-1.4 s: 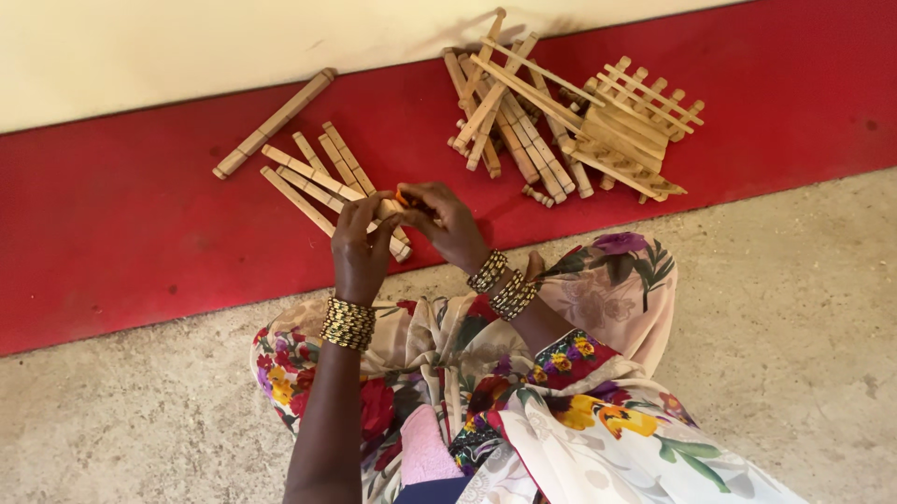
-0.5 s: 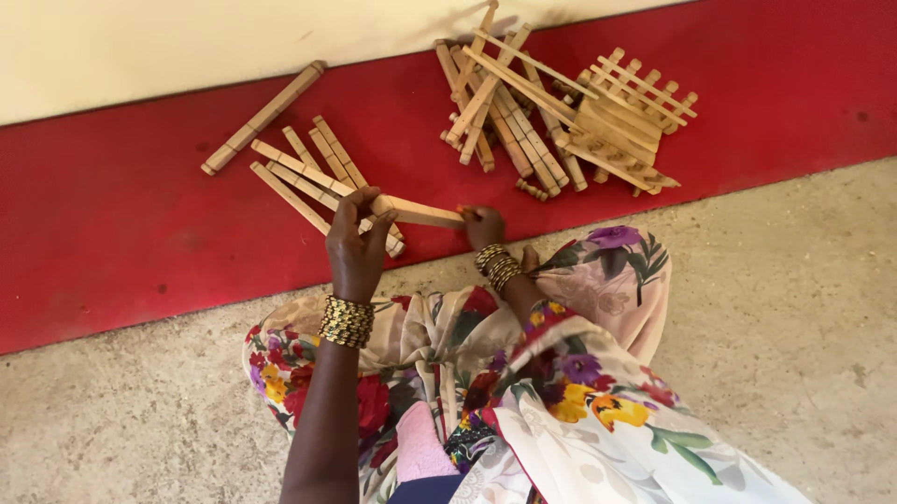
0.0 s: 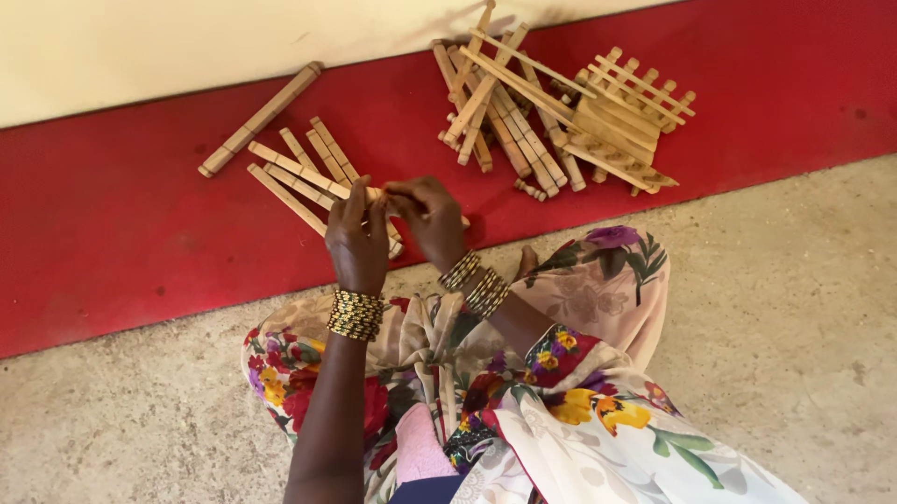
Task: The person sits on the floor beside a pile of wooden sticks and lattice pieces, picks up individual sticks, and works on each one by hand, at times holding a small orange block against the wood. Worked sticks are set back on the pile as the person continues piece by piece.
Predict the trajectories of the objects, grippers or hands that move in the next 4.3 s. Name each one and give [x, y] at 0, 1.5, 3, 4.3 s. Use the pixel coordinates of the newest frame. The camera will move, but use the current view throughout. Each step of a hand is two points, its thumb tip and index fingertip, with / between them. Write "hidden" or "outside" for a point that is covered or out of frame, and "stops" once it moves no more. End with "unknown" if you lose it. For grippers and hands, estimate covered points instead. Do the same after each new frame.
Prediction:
small orange sanding piece: [388, 195] [396, 201] [434, 203] [460, 221]
left hand: [376, 197]/[362, 175] [410, 205]/[402, 193] [387, 199]/[369, 191] [367, 205]/[353, 181]
right hand: [416, 201]/[413, 193] [412, 196]/[408, 187] [439, 209]/[436, 201] [457, 216]/[451, 211]

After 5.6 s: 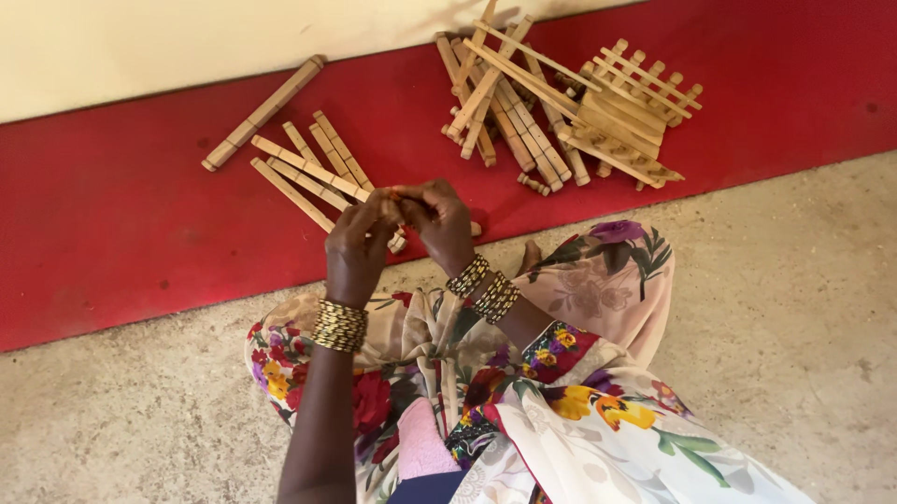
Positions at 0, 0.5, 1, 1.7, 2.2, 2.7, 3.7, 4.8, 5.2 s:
grooved wooden stick: [406, 214] [412, 223] [392, 210] [349, 171] [357, 105] [396, 135] [432, 116] [445, 186] [417, 225]
small orange sanding piece: [394, 197] [464, 217] [400, 200] [435, 192] [419, 195] [424, 207] [425, 189] [440, 207] [444, 212]
left hand: [383, 213]/[383, 191] [377, 219]/[370, 203] [383, 216]/[369, 192] [364, 175]/[365, 167] [400, 190]/[411, 201] [387, 190]/[417, 201] [399, 197]/[429, 219] [415, 247]/[402, 237] [424, 244]/[405, 224]
right hand: [424, 206]/[421, 196] [458, 214]/[453, 208] [417, 205]/[414, 196] [437, 200]/[434, 187] [430, 209]/[427, 192] [435, 208]/[430, 200] [431, 182]/[426, 182] [416, 224]/[407, 213] [430, 212]/[426, 209]

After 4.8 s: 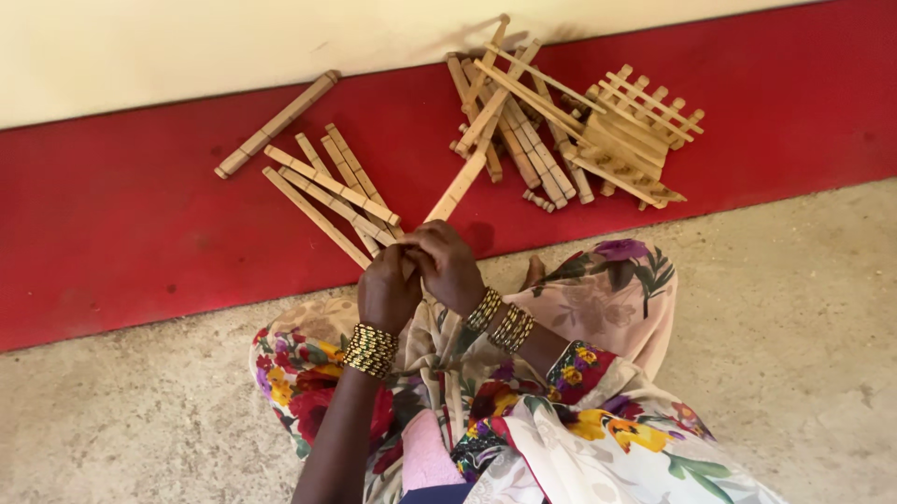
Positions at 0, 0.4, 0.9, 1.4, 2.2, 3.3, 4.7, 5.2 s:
grooved wooden stick: [451, 200] [423, 238] [404, 229] [404, 227] [404, 224] [403, 237] [394, 231] [398, 228]
small orange sanding piece: [446, 221] [449, 225] [423, 225] [422, 223] [419, 221] [405, 224] [402, 222] [394, 221]
left hand: [420, 259]/[408, 249] [429, 256]/[412, 236] [413, 228]/[360, 183] [438, 219]/[439, 215] [371, 202]/[381, 188] [383, 214]/[395, 201] [360, 205]/[386, 197] [351, 211]/[376, 217]
right hand: [422, 236]/[414, 225] [435, 225]/[432, 222] [420, 217]/[414, 209] [431, 203]/[424, 194] [416, 214]/[412, 206] [425, 224]/[418, 216] [410, 229]/[406, 213] [418, 232]/[414, 216]

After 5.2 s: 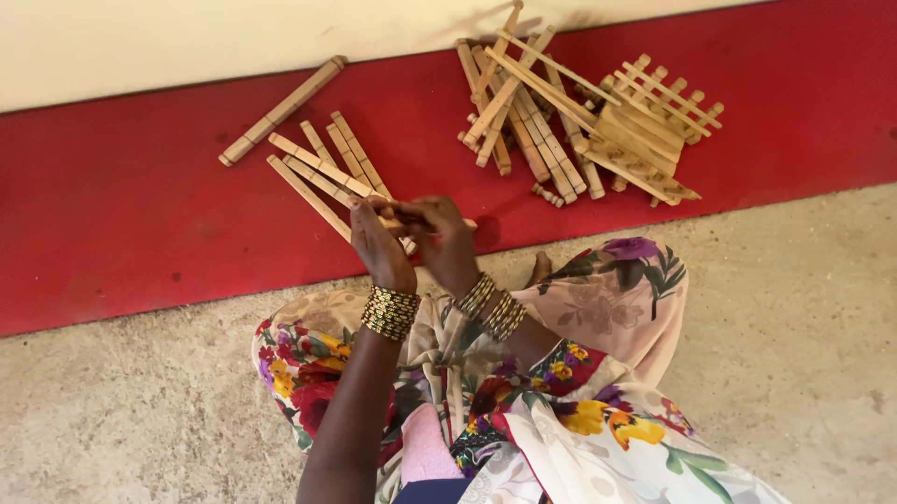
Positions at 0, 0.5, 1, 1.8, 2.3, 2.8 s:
grooved wooden stick: [404, 220] [409, 224] [421, 224] [382, 128] [408, 147] [427, 155]
small orange sanding piece: [399, 213] [430, 220] [403, 211] [436, 219] [436, 190] [443, 179]
left hand: [355, 202]/[381, 208] [355, 197]/[374, 194] [336, 174]/[351, 177] [410, 194]/[424, 189] [395, 196]/[427, 201] [406, 194]/[434, 213]
right hand: [423, 224]/[419, 208] [424, 218]/[424, 207] [414, 224]/[406, 199] [446, 220]/[435, 201] [438, 196]/[441, 179] [440, 204]/[439, 194]

